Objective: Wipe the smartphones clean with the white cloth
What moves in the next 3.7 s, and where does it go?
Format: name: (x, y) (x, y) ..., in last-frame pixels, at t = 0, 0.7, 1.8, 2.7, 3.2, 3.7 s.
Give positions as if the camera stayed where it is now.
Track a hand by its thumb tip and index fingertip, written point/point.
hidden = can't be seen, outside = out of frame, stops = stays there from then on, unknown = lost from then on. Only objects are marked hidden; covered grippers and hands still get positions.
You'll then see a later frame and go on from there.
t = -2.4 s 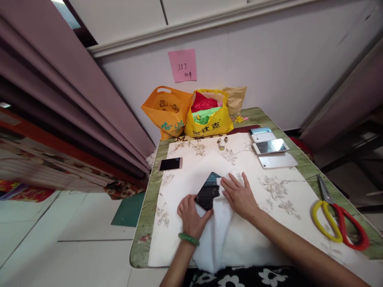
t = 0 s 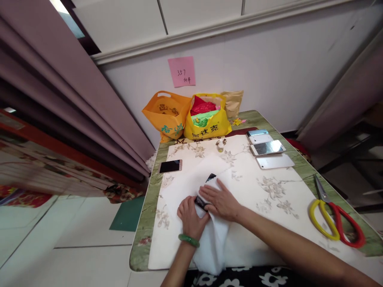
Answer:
right hand: (204, 206)/(199, 190) (208, 204)/(205, 187) (204, 213)/(198, 195) (218, 196)/(213, 182) (209, 213)/(202, 197) (204, 207)/(197, 201)

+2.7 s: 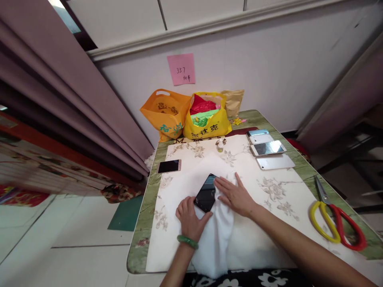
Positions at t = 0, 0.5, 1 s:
right hand: (218, 198)/(212, 183) (209, 215)/(202, 199) (204, 209)/(196, 203)

